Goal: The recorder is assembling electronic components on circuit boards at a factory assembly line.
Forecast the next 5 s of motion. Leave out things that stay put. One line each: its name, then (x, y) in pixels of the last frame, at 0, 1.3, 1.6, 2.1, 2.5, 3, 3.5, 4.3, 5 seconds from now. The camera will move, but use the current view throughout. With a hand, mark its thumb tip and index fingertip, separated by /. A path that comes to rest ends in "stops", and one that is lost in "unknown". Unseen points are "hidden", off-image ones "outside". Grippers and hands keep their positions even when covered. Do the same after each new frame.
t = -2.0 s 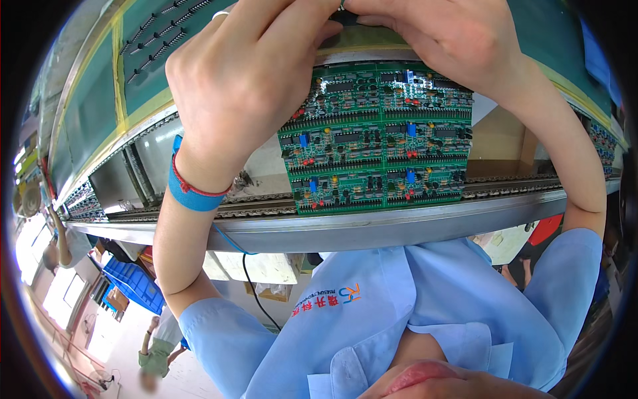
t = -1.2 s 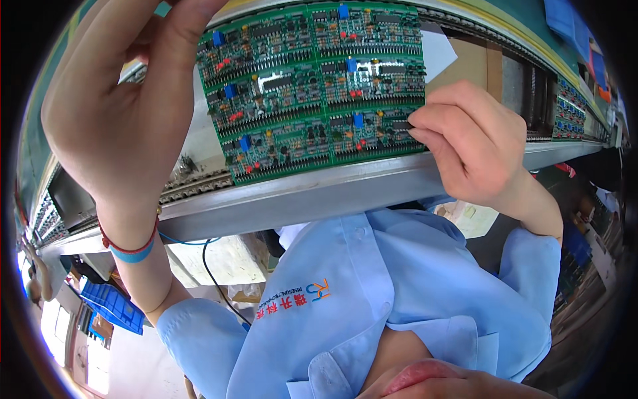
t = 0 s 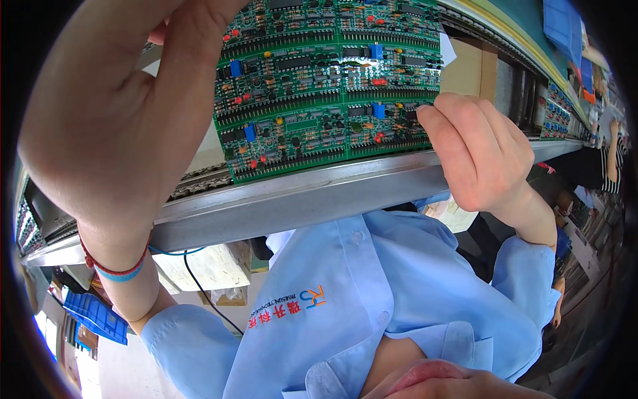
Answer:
black IC chip: (412, 116) (409, 126) (403, 121) (403, 116) (404, 115) (397, 106) hidden hidden hidden
left hand: (223, 8)/outside (205, 55)/(256, 18) (203, 42)/(254, 7) (204, 36)/outside (248, 43)/(284, 5) (322, 76)/(361, 57) (366, 109)/(403, 106) (382, 103)/(408, 109) (380, 108)/(404, 112)
right hand: (433, 122)/(433, 112) (432, 142)/(426, 121) (420, 127)/(422, 110) (439, 136)/(427, 105) (429, 129)/(427, 105) (423, 125)/(421, 106) (451, 124)/(452, 105) (455, 155)/(459, 136) (430, 153)/(434, 136)

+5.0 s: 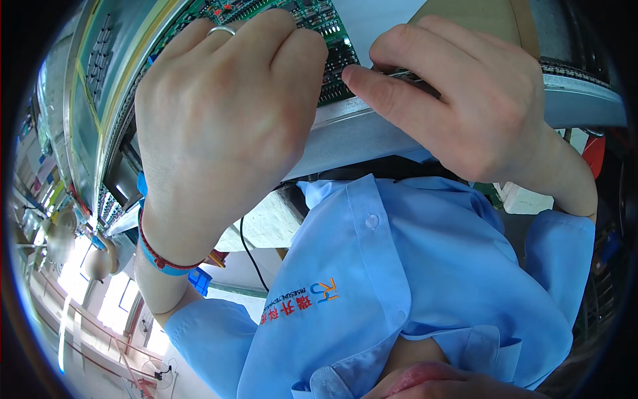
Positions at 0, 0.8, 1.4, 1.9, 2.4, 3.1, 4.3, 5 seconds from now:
green circuit board panel: (324, 30) (324, 30) (259, 49) (258, 42) stops
black IC chip: hidden hidden (137, 3) outside outside outside hidden (291, 59)
left hand: (287, 70)/(300, 64) (221, 108)/(246, 66) (225, 113)/(204, 123) (134, 18)/(136, 11) (158, 1)/(155, 13) (162, 6)/(158, 11) (156, 17)/(150, 9) (131, 51)/(108, 36)
right hand: (395, 99)/(373, 74) (433, 20)/outside (125, 9)/(126, 0) (150, 7)/outside outside outside outside (256, 41)/(220, 37)

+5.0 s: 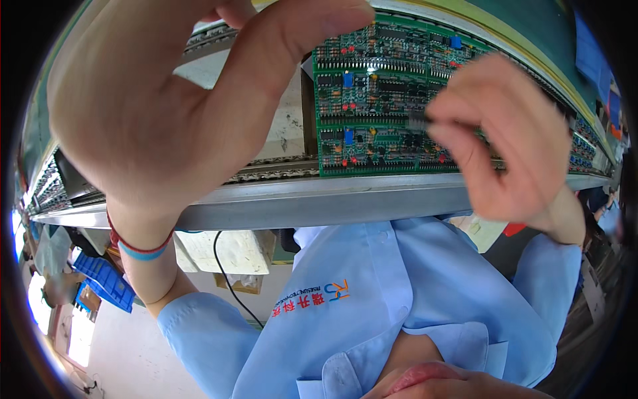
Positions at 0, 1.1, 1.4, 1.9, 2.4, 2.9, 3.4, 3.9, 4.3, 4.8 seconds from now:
green circuit board panel: (424, 100) (424, 100) (424, 100) (424, 100) (430, 107) (411, 100) (411, 100) (479, 101) (565, 127) hidden
green circuit board panel: (52, 191) (52, 191) (52, 191) (52, 191) (52, 191) (52, 191) (52, 191) (52, 191) (52, 191) (64, 169)
black IC chip: (419, 123) (402, 137) (400, 138) (394, 139) (361, 143) (361, 143) (361, 143) hidden hidden hidden
left hand: outside (287, 63)/(298, 19) (280, 73)/(290, 38) (337, 72)/(355, 46) (311, 85)/(274, 78) (319, 85)/(284, 87) (322, 82)/(283, 87) (241, 87)/(226, 88) (72, 205)/(72, 201) (62, 199)/(59, 210)
right hand: (435, 107)/(432, 89) (421, 149)/(418, 130) (419, 155)/(416, 136) (421, 160)/(408, 137) (407, 221)/(403, 211) (342, 221)/(325, 199) (312, 212)/(316, 189) (371, 173)/(367, 151) (520, 133)/(521, 120) (553, 128)/(554, 127)

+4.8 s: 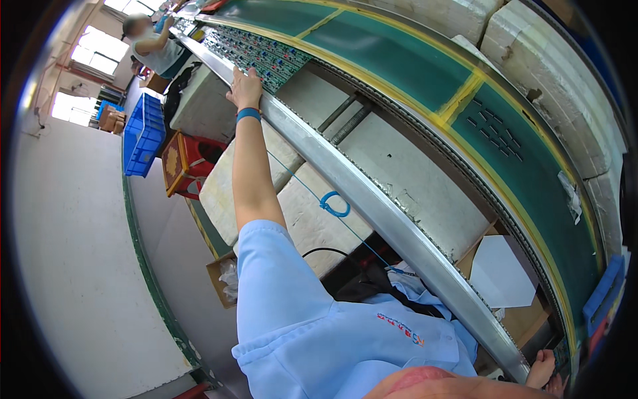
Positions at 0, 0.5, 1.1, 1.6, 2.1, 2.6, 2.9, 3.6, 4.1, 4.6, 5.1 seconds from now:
green circuit board panel: (279, 64) (308, 81) (478, 238) (505, 276) stops
black IC chip: hidden hidden hidden hidden (542, 239) (543, 241) (545, 243) (553, 247) (546, 257) (539, 266) (532, 275)
left hand: (253, 69)/(237, 67) (283, 84)/(268, 80) (431, 263)/(451, 231) (523, 191)/(527, 185) (541, 234)/(543, 226) (546, 235)/(541, 229) (546, 235)/(542, 229) (553, 262)/(560, 260) (539, 244)/(546, 241) (542, 231)/(551, 231) (528, 216)/(546, 215)
right hand: (542, 354)/(544, 354) (568, 276)/(571, 270) (546, 200)/(548, 194) (518, 156)/(520, 153) (545, 241)/(543, 242) (547, 239)/(545, 243) (550, 241)/(549, 245) (551, 252)/(555, 251) (556, 249)/(559, 248) (552, 247)/(558, 246) (534, 281)/(541, 277)

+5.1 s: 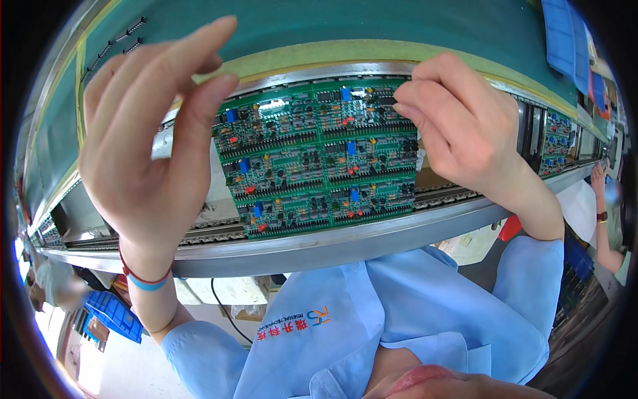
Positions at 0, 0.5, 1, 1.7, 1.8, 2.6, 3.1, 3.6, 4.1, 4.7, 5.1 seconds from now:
black IC chip: (389, 101) (390, 101) (390, 103) (390, 100) (389, 102) (396, 117) (399, 119) (405, 122) (405, 125) hidden hidden
left hand: (214, 78)/(234, 27) (208, 117)/(217, 72) (220, 129)/(228, 86) (211, 134)/(214, 100) (223, 138)/(231, 102) (244, 181)/(255, 135) (235, 195)/(257, 129) (269, 174)/(272, 136) (253, 189)/(268, 136) (365, 102)/(381, 92) (365, 113)/(371, 111)
right hand: (408, 102)/(409, 93) (415, 108)/(413, 89) (413, 114)/(414, 94) (410, 104)/(408, 89) (412, 106)/(407, 90) (415, 121)/(410, 107) (416, 128)/(411, 108) (417, 135)/(408, 106) (418, 140)/(409, 112) (437, 179)/(430, 148) (418, 171)/(421, 157)

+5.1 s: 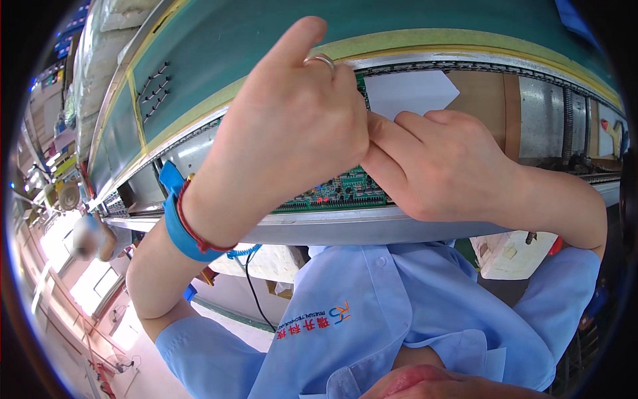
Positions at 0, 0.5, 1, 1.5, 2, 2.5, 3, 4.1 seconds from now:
black IC chip: hidden hidden (326, 118) (326, 159) (326, 217) (313, 205) (325, 207) hidden
left hand: (314, 114)/(312, 113) (321, 95)/(315, 94) (290, 122)/(305, 122) (282, 168)/(289, 161) (303, 201)/(278, 200) (303, 201)/(280, 192) (305, 201)/(280, 199) (336, 134)/(340, 123)
right hand: (389, 164)/(387, 150) (386, 158)/(394, 153) (350, 153)/(318, 111) (333, 220)/(293, 152) (317, 246)/(284, 201) (317, 222)/(286, 203) (315, 221)/(289, 209) (413, 56)/(379, 37)

